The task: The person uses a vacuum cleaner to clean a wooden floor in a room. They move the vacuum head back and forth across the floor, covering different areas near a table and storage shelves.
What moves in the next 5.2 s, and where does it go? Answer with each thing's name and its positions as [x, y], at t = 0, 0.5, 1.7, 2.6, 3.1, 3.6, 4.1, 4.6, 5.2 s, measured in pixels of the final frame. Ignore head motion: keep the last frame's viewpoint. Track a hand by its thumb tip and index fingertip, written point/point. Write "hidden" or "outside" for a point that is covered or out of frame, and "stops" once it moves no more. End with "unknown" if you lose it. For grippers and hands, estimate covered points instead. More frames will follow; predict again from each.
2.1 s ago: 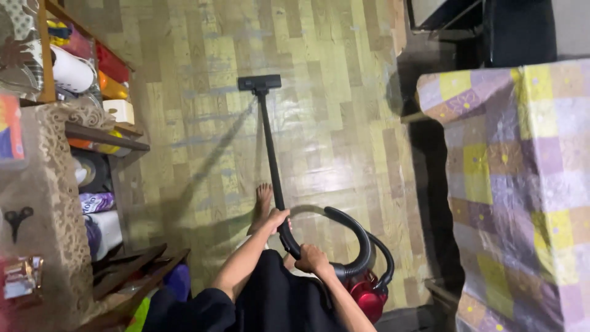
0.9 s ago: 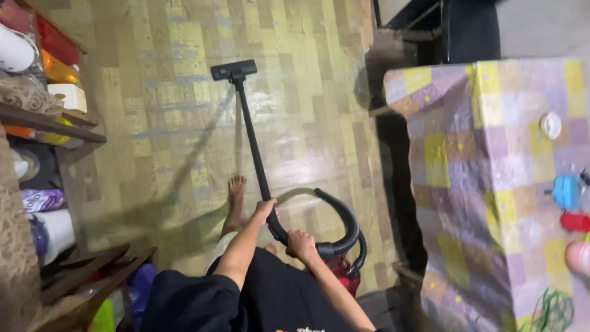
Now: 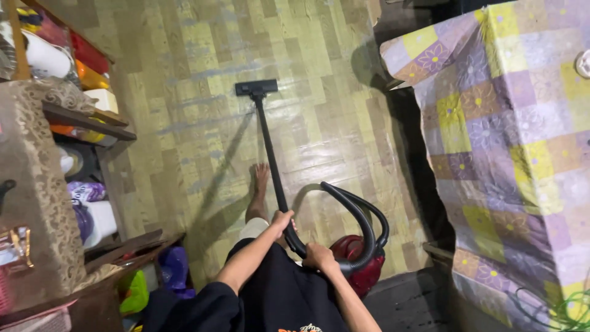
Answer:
black vacuum cleaner wand with floor head and hose: [272, 164] [254, 94] [278, 152] [285, 149] [268, 85] [259, 45] [270, 88] [299, 144] [315, 169]
left hand: [292, 212]/[293, 219] [268, 131]/[254, 132] [304, 195]/[304, 201] [306, 186]/[305, 192] [288, 123]/[278, 131] [281, 84]/[267, 77] [293, 134]/[276, 121] [323, 189]/[306, 176] [338, 215]/[319, 201]
right hand: [307, 262]/[309, 256] [278, 185]/[288, 180] [313, 241]/[321, 229] [314, 238]/[318, 236] [293, 166]/[300, 163] [281, 124]/[292, 123] [302, 173]/[309, 168] [332, 228]/[336, 220] [347, 258]/[352, 250]

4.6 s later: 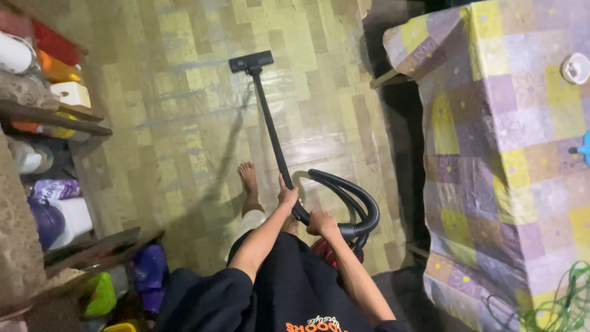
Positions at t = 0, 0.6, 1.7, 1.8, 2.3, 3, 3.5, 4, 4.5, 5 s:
black vacuum cleaner wand with floor head and hose: [275, 141] [290, 167] [251, 51] [251, 51] [266, 104] [294, 156] [281, 125] [256, 48] [254, 37] [273, 101]
left hand: [298, 188]/[281, 174] [313, 215]/[294, 200] [266, 98]/[254, 89] [267, 98]/[255, 90] [280, 146]/[268, 141] [317, 201]/[293, 187] [301, 177]/[281, 160] [275, 99]/[257, 85] [274, 95]/[258, 80] [291, 153]/[273, 137]
right hand: [307, 228]/[313, 219] [321, 259]/[326, 251] [271, 132]/[276, 135] [271, 131]/[277, 133] [288, 192]/[298, 185] [333, 246]/[332, 245] [304, 214]/[311, 206] [276, 136]/[287, 132] [279, 126]/[286, 126] [297, 187]/[303, 182]

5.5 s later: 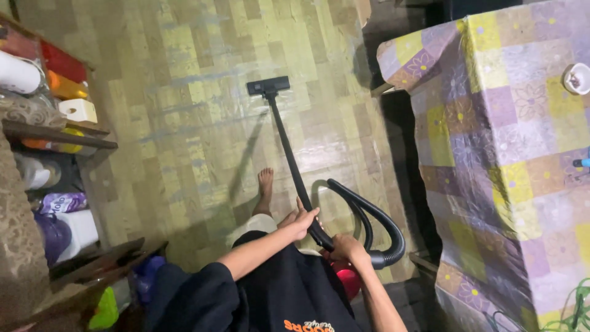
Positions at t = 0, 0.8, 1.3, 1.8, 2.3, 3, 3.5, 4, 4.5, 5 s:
black vacuum cleaner wand with floor head and hose: [292, 166] [265, 93] [248, 33] [257, 74] [279, 151] [270, 145] [261, 75] [252, 39] [273, 114] [295, 172]
left hand: [320, 209]/[297, 200] [284, 138]/[269, 124] [266, 76]/[253, 66] [274, 115]/[262, 105] [296, 194]/[284, 182] [281, 187]/[269, 172] [273, 118]/[262, 107] [268, 82]/[257, 73] [288, 156]/[276, 146] [314, 219]/[299, 204]
right hand: [330, 258]/[335, 248] [290, 176]/[297, 168] [271, 109]/[277, 106] [283, 156]/[288, 149] [308, 239]/[313, 228] [283, 232]/[292, 221] [281, 159]/[289, 154] [271, 118]/[279, 114] [297, 196]/[300, 188] [321, 266]/[324, 259]

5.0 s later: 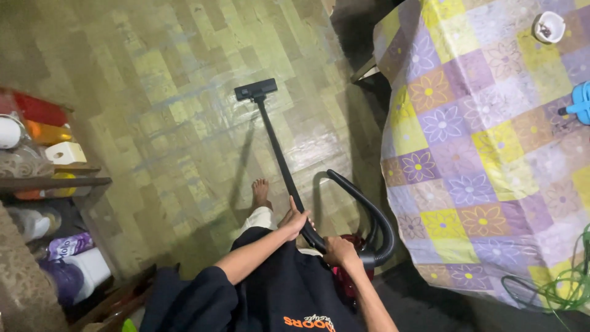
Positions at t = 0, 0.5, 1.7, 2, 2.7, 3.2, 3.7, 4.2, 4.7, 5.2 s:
black vacuum cleaner wand with floor head and hose: [283, 168] [267, 140] [242, 68] [261, 111] [274, 159] [272, 121] [259, 42] [266, 69] [292, 137] [292, 158]
left hand: [309, 211]/[293, 199] [282, 179]/[267, 166] [263, 114]/[250, 102] [284, 160]/[270, 147] [286, 205]/[271, 184] [285, 171]/[271, 152] [277, 87]/[262, 73] [284, 116]/[270, 103] [312, 184]/[294, 168] [303, 199]/[293, 170]
right hand: [324, 255]/[327, 247] [286, 226]/[295, 218] [273, 148]/[278, 143] [300, 191]/[302, 186] [290, 244]/[301, 246] [294, 207]/[295, 205] [280, 121]/[287, 117] [290, 150]/[296, 147] [330, 223]/[328, 226] [313, 246]/[314, 243]

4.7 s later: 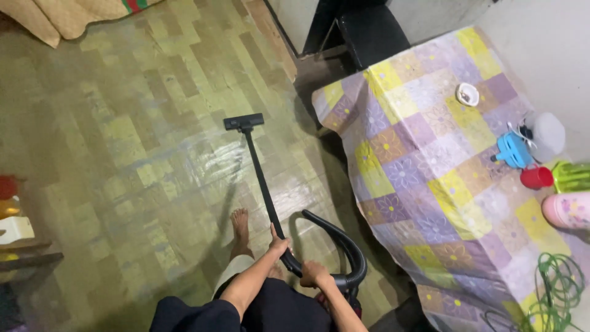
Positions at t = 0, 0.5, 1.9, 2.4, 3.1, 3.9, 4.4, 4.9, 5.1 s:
black vacuum cleaner wand with floor head and hose: [265, 194] [266, 215] [247, 105] [270, 162] [287, 203] [266, 123] [264, 111] [283, 163] [298, 191]
left hand: [288, 239]/[269, 224] [280, 255]/[268, 226] [266, 145]/[251, 134] [290, 205]/[272, 189] [302, 252]/[285, 231] [283, 164]/[268, 152] [281, 151]/[267, 140] [303, 206]/[286, 192] [323, 239]/[304, 223]
right hand: [310, 279]/[308, 282] [295, 307]/[295, 303] [272, 169]/[277, 167] [305, 236]/[303, 233] [317, 295]/[318, 290] [293, 197]/[296, 194] [290, 178]/[294, 177] [314, 241]/[317, 236] [337, 278]/[339, 275]

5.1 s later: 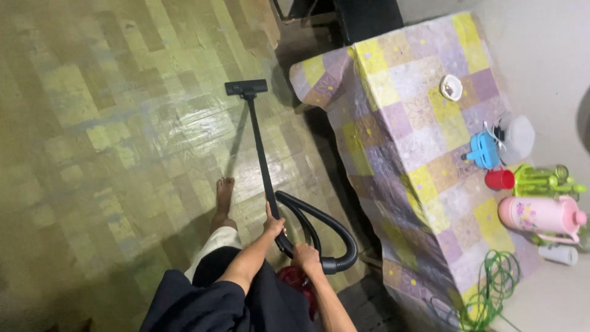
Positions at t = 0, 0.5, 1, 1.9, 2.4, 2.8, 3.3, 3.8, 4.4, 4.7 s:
black vacuum cleaner wand with floor head and hose: [264, 168] [270, 186] [253, 132] [247, 79] [265, 146] [271, 201] [263, 171] [268, 100] [262, 92] [272, 125]
left hand: [284, 220]/[267, 202] [288, 240]/[268, 220] [266, 185]/[252, 167] [264, 134]/[248, 121] [287, 198]/[269, 183] [282, 258]/[268, 236] [272, 223]/[259, 202] [289, 149]/[272, 136] [279, 145]/[262, 131] [294, 177]/[277, 160]
right hand: [294, 259]/[297, 255] [298, 281]/[299, 275] [270, 226]/[275, 218] [272, 168]/[276, 167] [298, 237]/[298, 232] [282, 306]/[286, 294] [267, 270]/[274, 262] [296, 186]/[301, 179] [286, 181]/[292, 178] [301, 213]/[307, 208]

